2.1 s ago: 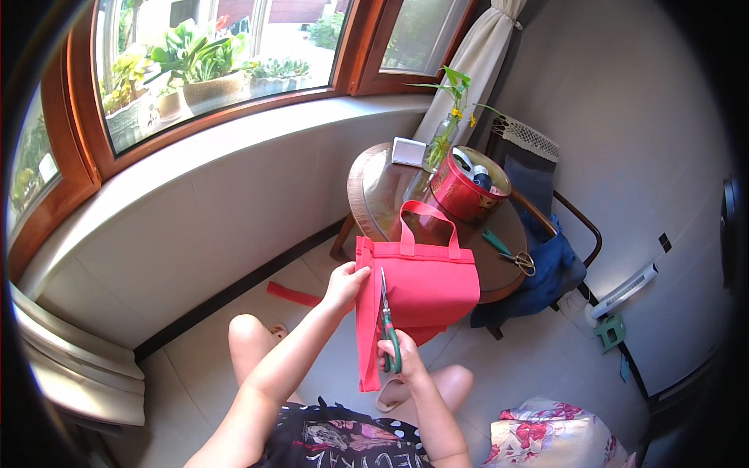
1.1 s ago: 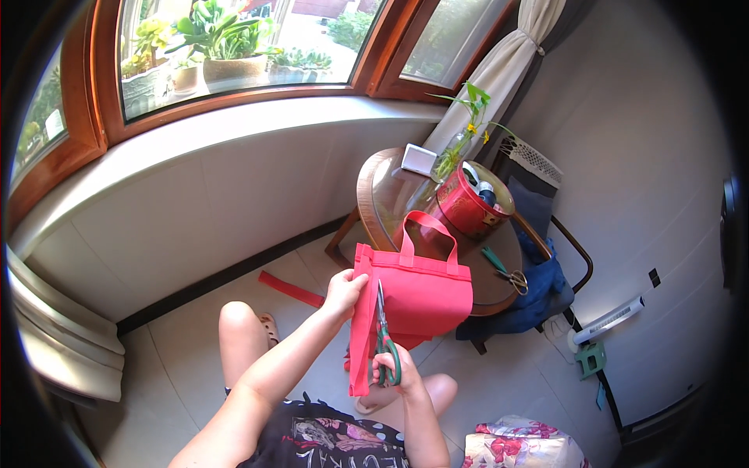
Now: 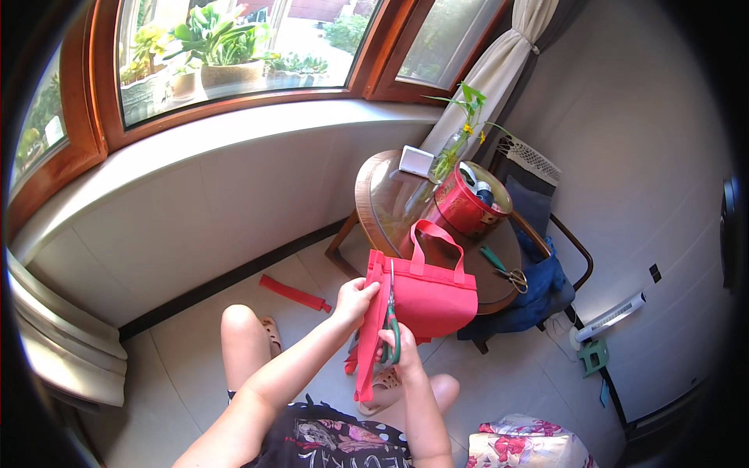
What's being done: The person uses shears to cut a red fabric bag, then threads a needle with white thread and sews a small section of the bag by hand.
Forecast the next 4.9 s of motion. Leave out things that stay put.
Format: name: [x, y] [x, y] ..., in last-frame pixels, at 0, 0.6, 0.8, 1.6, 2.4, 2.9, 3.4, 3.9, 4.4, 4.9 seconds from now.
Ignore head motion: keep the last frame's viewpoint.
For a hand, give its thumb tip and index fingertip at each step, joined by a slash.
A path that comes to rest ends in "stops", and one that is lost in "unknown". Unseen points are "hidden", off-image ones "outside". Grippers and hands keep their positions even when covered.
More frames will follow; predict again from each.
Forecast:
red fabric bag: [428, 300] [430, 300] [431, 300] [431, 306] [431, 307] [357, 376] [357, 376] [357, 376] [355, 386] [352, 366]
green-handled shears: [391, 318] [393, 314] [394, 306] [394, 307] [393, 300] [394, 296] [451, 288] [455, 266] stops
red fabric strip: hidden hidden hidden hidden hidden [369, 313] [291, 294] [311, 268] stops
left hand: [377, 281]/[380, 281] [383, 266]/[381, 266] [384, 268]/[384, 267] [385, 270]/[384, 268] [385, 269]/[384, 267] [385, 267]/[385, 265] [300, 255]/[295, 254] [303, 301]/[292, 309] [305, 318]/[320, 300] [292, 338]/[300, 325]
right hand: [381, 330]/[383, 333] [382, 324]/[382, 329] [385, 317]/[385, 324] [384, 323]/[383, 324] [384, 314]/[384, 319] [387, 310]/[387, 319] [453, 303]/[468, 309] [470, 288]/[478, 278] [374, 385]/[386, 369] [381, 361]/[384, 361]

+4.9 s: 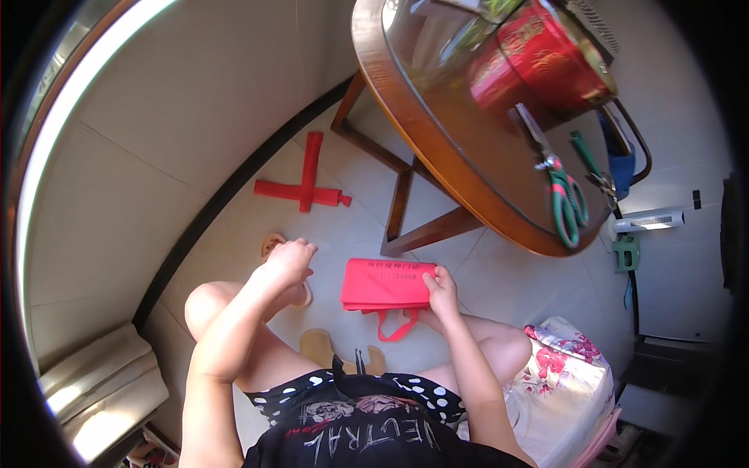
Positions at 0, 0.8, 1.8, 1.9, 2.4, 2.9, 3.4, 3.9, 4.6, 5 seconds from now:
red fabric bag: [387, 285] [370, 261] [394, 332] [383, 321] [277, 271] [254, 196] [215, 192] [219, 196] [395, 326] [422, 373]
left hand: [304, 274]/[311, 250] [339, 258]/[349, 240] [363, 318]/[370, 281] [344, 293]/[346, 272] [258, 277]/[267, 277] [96, 62]/[104, 34] unknown
right hand: [423, 275]/[426, 273] [463, 287]/[479, 275] [463, 246]/[457, 241] [439, 253]/[434, 247] [335, 289]/[341, 260] [385, 242]/[393, 232] [392, 227]/[401, 208] [411, 216]/[410, 218] [552, 291]/[561, 298] [581, 299]/[588, 308]

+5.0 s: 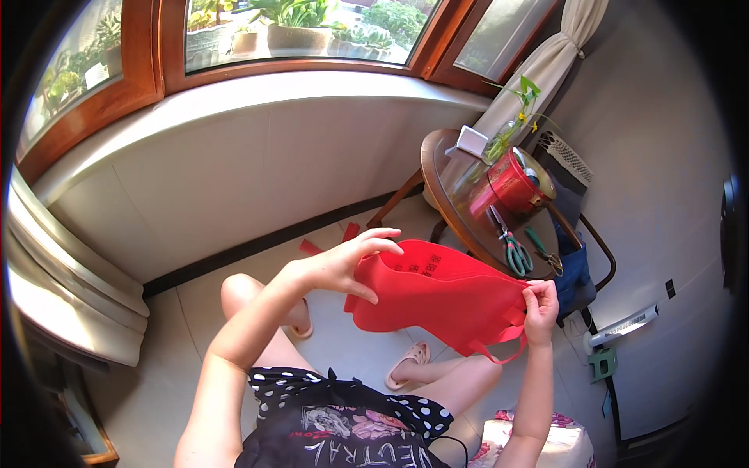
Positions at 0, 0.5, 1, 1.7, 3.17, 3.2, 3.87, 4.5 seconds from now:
red fabric bag: [435, 298] [438, 316] [425, 318] [401, 307] [379, 294] [377, 295] [391, 269] [410, 279]
left hand: [374, 301]/[401, 254] [364, 295]/[360, 276] [363, 267]/[369, 249] [342, 240]/[342, 240] [379, 273]/[377, 265] [381, 274]/[380, 267] [351, 279]/[348, 264] [371, 270]/[375, 270]
right hand: [526, 289]/[531, 292] [530, 287]/[535, 289] [516, 287]/[521, 282] [485, 281]/[486, 285] [411, 303]/[416, 286] [398, 299]/[403, 282] [437, 272]/[434, 269] [464, 289]/[460, 283]

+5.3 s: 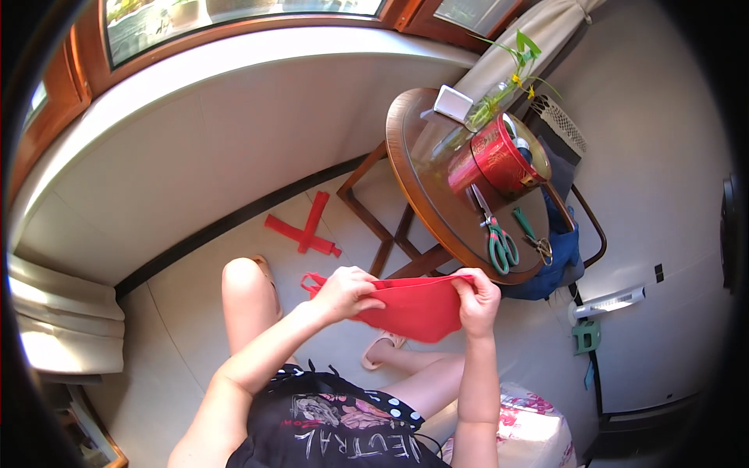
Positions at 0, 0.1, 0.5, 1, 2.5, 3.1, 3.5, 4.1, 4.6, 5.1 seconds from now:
red fabric bag: [412, 307] [414, 316] [430, 311] [431, 295] [402, 286] [381, 292] [398, 302] [376, 277] [387, 302] [397, 286]
left hand: [380, 303]/[373, 295] [370, 309]/[358, 298] [360, 292]/[350, 284] [358, 263]/[357, 263] [321, 265]/[322, 264] [333, 216]/[331, 216] [330, 260]/[332, 235] [348, 271]/[354, 270] [353, 259]/[351, 254] [361, 270]/[352, 246]
right hand: [456, 279]/[455, 278] [476, 279]/[476, 279] [508, 281]/[507, 281] [507, 243]/[507, 243] [460, 246]/[459, 243] [470, 283]/[468, 280] [439, 266]/[440, 262] [424, 251]/[428, 245] [443, 278]/[442, 281] [447, 273]/[447, 277]

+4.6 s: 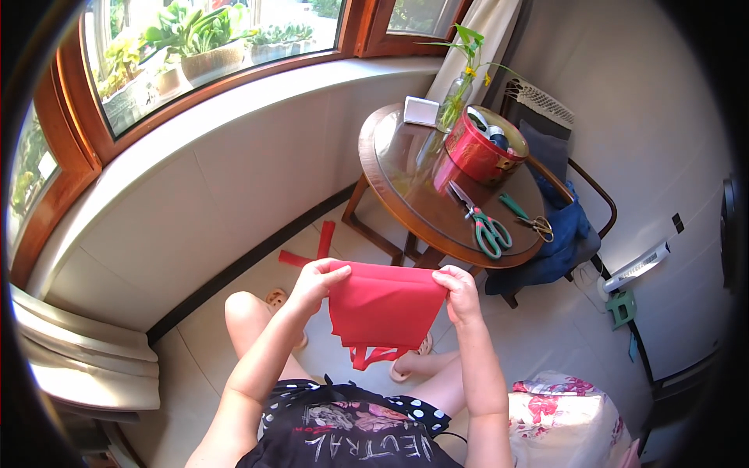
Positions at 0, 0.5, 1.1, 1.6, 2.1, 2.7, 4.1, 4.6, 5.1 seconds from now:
red fabric bag: [386, 304] [394, 288] [384, 240] [438, 128] [442, 173] [407, 158] [397, 182] stops
green-handled shears: [481, 221] [481, 221] [481, 221] [481, 221] [481, 221] hidden [497, 237] [423, 311] [409, 289]
left hand: [348, 269]/[348, 267] [358, 278]/[349, 260] [361, 193]/[361, 184] [395, 63]/[389, 42] [388, 230]/[366, 175] [372, 137]/[382, 137] [364, 239]/[362, 234] [368, 247]/[363, 235] [372, 248]/[366, 237]
right hand: [436, 274]/[435, 277] [440, 268]/[441, 272] [456, 206]/[464, 208] [531, 125]/[535, 128] [519, 123]/[520, 130] [448, 212]/[443, 210] [503, 253]/[510, 254] [431, 337]/[424, 331] [416, 311]/[412, 309]

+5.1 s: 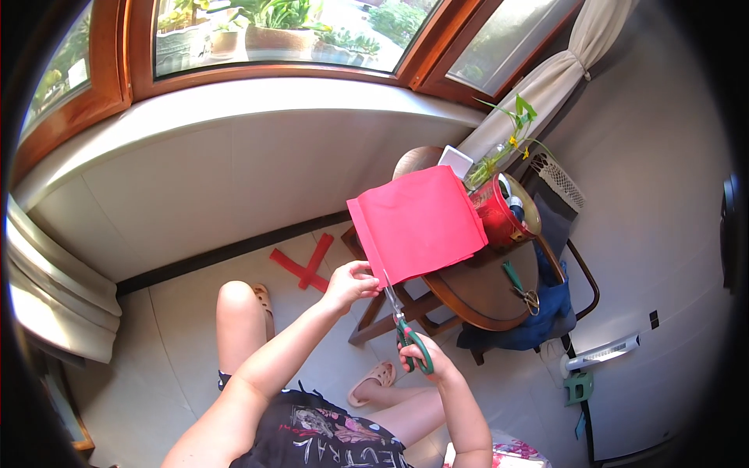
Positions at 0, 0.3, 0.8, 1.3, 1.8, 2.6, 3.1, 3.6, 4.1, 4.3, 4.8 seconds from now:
green-handled shears: [404, 328] [404, 323] [401, 322] [396, 316] [403, 319] [404, 316] [404, 315] [405, 314] [404, 305] stops
right hand: [404, 349]/[400, 346] [405, 346]/[401, 343] [402, 340]/[402, 342] [397, 339]/[396, 337] [403, 338]/[402, 337] [404, 336]/[402, 337] [403, 335]/[405, 334] [404, 335]/[409, 338] [402, 324]/[406, 328] stops

